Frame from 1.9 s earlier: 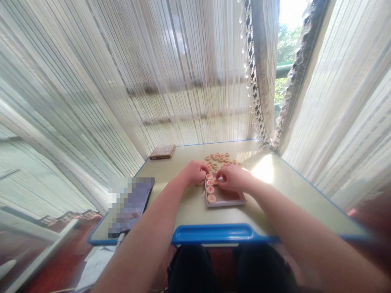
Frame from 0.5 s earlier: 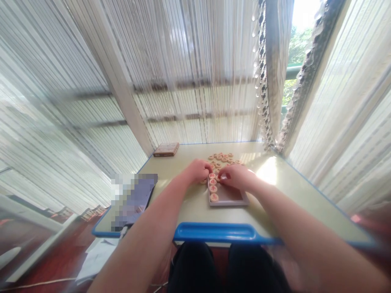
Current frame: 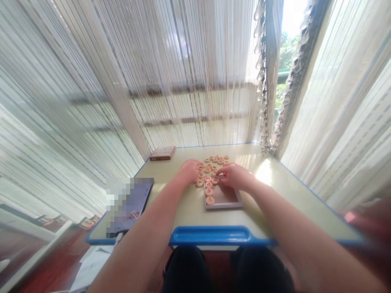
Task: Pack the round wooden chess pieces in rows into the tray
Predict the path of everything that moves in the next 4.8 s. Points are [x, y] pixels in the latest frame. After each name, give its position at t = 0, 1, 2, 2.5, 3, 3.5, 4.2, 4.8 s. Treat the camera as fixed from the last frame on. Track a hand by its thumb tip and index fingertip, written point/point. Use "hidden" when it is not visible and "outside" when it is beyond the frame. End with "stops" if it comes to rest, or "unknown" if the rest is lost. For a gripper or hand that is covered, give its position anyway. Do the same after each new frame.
round wooden chess piece: hidden [214, 165] [214, 165] [213, 168] [215, 178] stops
left hand: [197, 169]/[204, 164] [214, 165]/[212, 164] [214, 162]/[216, 164] [216, 164]/[216, 170] [204, 157]/[203, 166] [204, 158]/[204, 169] [204, 165]/[204, 174] [205, 166]/[203, 176]
right hand: [220, 179]/[218, 178] [218, 171]/[216, 165] [215, 170]/[217, 166] [214, 172]/[215, 167] [215, 181]/[217, 176] [218, 183]/[217, 175] [216, 183]/[217, 177] [222, 181]/[218, 182]

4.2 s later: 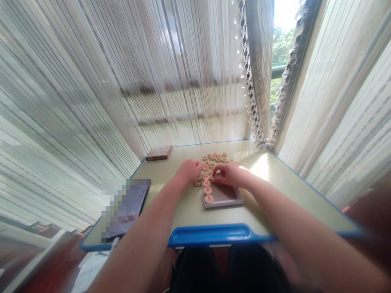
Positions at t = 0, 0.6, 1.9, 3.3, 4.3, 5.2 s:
round wooden chess piece: hidden hidden [213, 164] [211, 164] [215, 187] [214, 185]
left hand: [202, 164]/[201, 173] [203, 165]/[201, 175] [210, 168]/[211, 161] [212, 164]/[212, 160] [203, 166]/[202, 171] [205, 167]/[203, 172]
right hand: [213, 181]/[215, 176] [220, 180]/[216, 180] [216, 169]/[212, 163] [213, 168]/[212, 163] [220, 188]/[221, 187] [217, 188]/[219, 186]

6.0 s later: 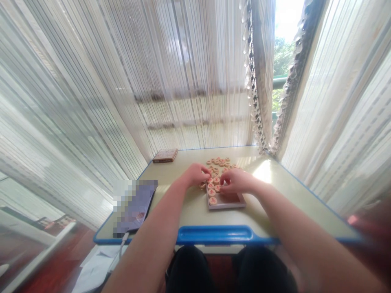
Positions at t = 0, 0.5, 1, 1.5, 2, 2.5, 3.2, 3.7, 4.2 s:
round wooden chess piece: hidden hidden [230, 171] [231, 169] [232, 170] [221, 180] [217, 187] stops
left hand: [207, 177]/[211, 177] [205, 172]/[208, 174] [200, 171]/[210, 170] [199, 172]/[208, 172] stops
right hand: [220, 190]/[222, 187] [224, 179]/[223, 181] [235, 174]/[229, 173] [236, 172]/[230, 174] [231, 171]/[232, 172] [221, 183]/[220, 180] [217, 188]/[217, 187] [220, 190]/[217, 186] [221, 190]/[218, 188]

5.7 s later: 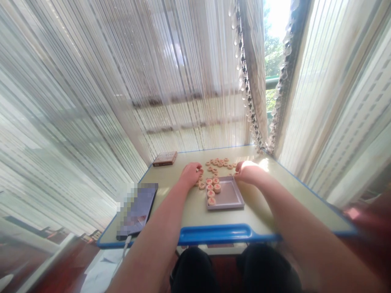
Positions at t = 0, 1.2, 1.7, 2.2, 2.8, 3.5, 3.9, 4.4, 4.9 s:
round wooden chess piece: [237, 172] [221, 195] [219, 195] [218, 195] [218, 196] [218, 196] [218, 196] hidden hidden
round wooden chess piece: hidden hidden hidden hidden [205, 166] [217, 171] [220, 179] [219, 195] [218, 194]
left hand: [201, 171]/[202, 168] [204, 170]/[206, 161] [204, 170]/[206, 161] [203, 170]/[206, 163] [207, 170]/[208, 162] [217, 173]/[219, 168] [209, 163]/[210, 160] [205, 161]/[207, 161] [206, 162]/[207, 161]
right hand: [236, 176]/[237, 174] [225, 197]/[223, 194] [224, 197]/[224, 195] [225, 194]/[225, 193] [223, 193]/[223, 192] [218, 177]/[216, 174] [220, 182]/[219, 179] [223, 196]/[222, 196] [222, 196]/[219, 194]

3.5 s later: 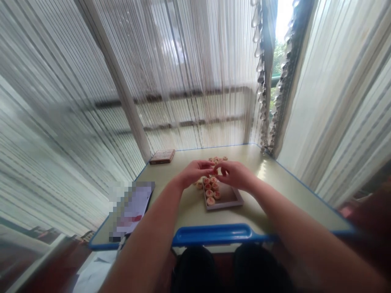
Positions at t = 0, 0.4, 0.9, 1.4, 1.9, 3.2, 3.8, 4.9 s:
round wooden chess piece: [216, 169] [219, 178] [218, 194] stops
round wooden chess piece: hidden hidden hidden hidden hidden hidden [221, 158] [233, 197]
left hand: [216, 172]/[218, 167] [209, 161]/[209, 159] [205, 159]/[206, 159] stops
right hand: [217, 176]/[215, 172] [220, 181]/[218, 177] [222, 195]/[221, 195] [221, 196]/[218, 193] [220, 197]/[219, 196] [223, 161]/[219, 159] [221, 160]/[219, 159] [237, 194]/[230, 194]

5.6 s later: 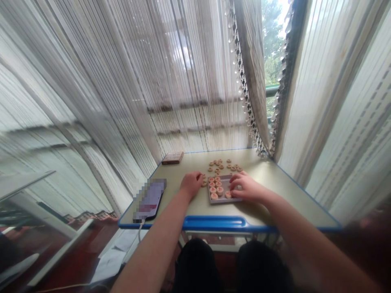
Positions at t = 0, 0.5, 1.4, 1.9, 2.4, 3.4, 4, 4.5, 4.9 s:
round wooden chess piece: hidden hidden hidden hidden hidden hidden hidden [219, 160] [221, 151]
right hand: [232, 192]/[231, 193] [233, 193]/[231, 196] [230, 196]/[227, 198] [230, 191]/[226, 193] [229, 191]/[225, 190] [227, 193]/[222, 189] [233, 176]/[230, 175] [233, 168]/[232, 170] [235, 165]/[234, 165]

